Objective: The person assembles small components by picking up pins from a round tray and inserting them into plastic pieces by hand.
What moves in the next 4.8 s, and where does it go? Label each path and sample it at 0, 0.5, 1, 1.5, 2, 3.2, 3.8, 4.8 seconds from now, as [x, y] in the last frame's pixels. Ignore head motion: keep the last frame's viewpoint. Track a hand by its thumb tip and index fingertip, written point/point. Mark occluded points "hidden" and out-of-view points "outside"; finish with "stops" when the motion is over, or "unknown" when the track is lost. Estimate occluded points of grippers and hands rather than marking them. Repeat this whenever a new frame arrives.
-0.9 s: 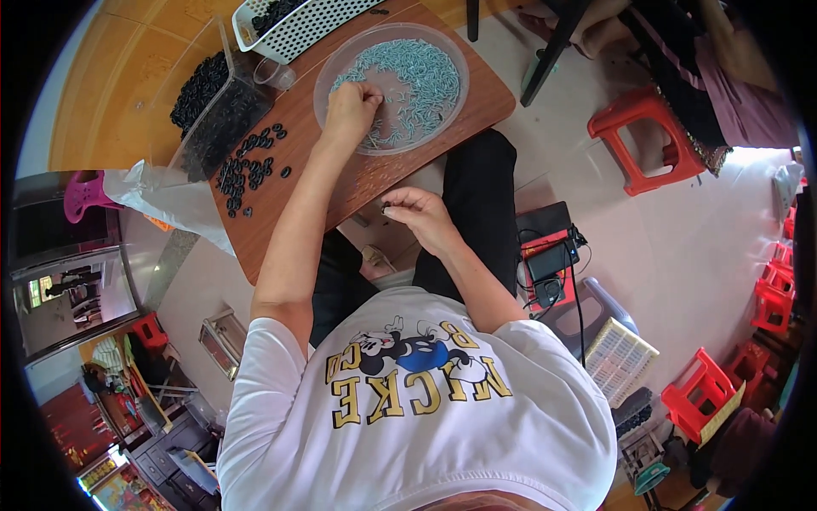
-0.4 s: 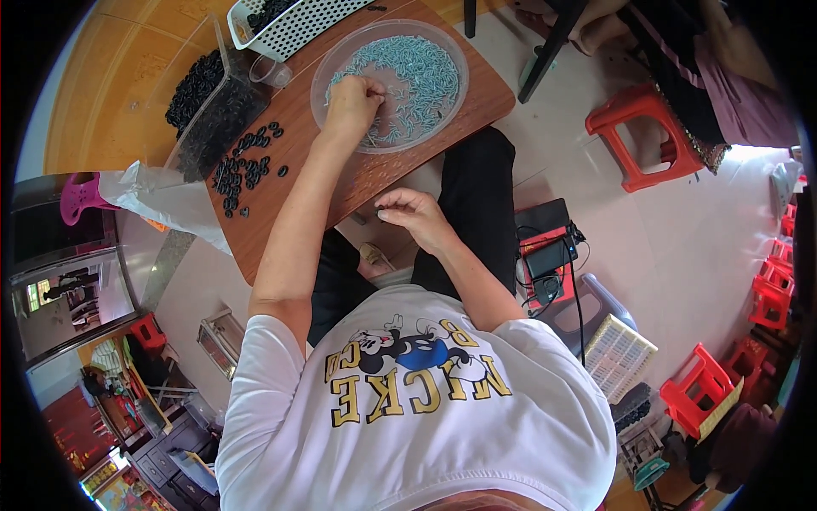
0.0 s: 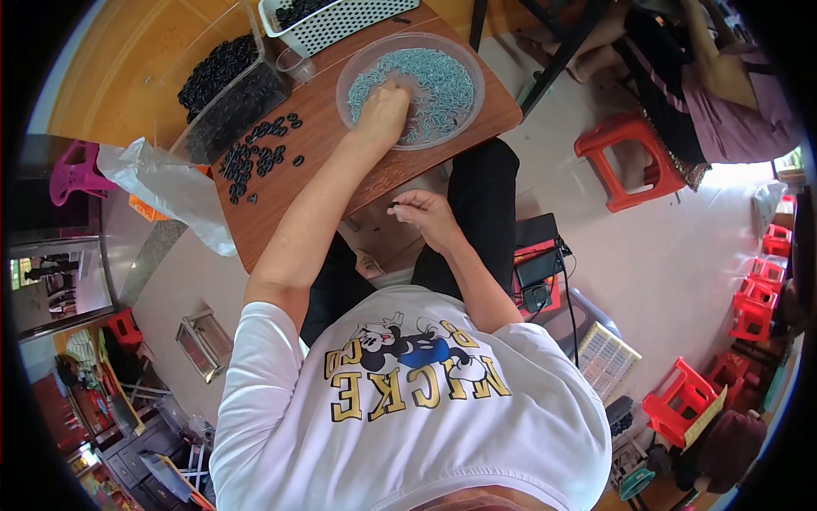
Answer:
black oval plastic piece: [392, 204] [399, 202] [394, 205] [398, 204] [343, 201] [345, 208] [345, 207] [328, 203]
black oval plastic piece: [297, 161] [297, 161] [297, 161] [297, 161] [297, 161] [297, 161] [301, 161] [314, 192]
small light-blue pin: hidden hidden hidden [374, 95] [338, 192] [342, 207] hidden hidden
left hand: [399, 104]/[403, 100] [387, 94]/[389, 89] [392, 99]/[383, 99] [371, 103]/[374, 101] [324, 197]/[325, 189] [332, 208]/[329, 194] [302, 169]/[299, 157] [304, 200]/[311, 189]
right hand: [396, 211]/[394, 205] [408, 203]/[405, 197] [401, 204]/[397, 201] [404, 207]/[399, 202] [350, 201]/[342, 184] [352, 208]/[350, 199] [351, 208]/[349, 201] [333, 202]/[332, 195]

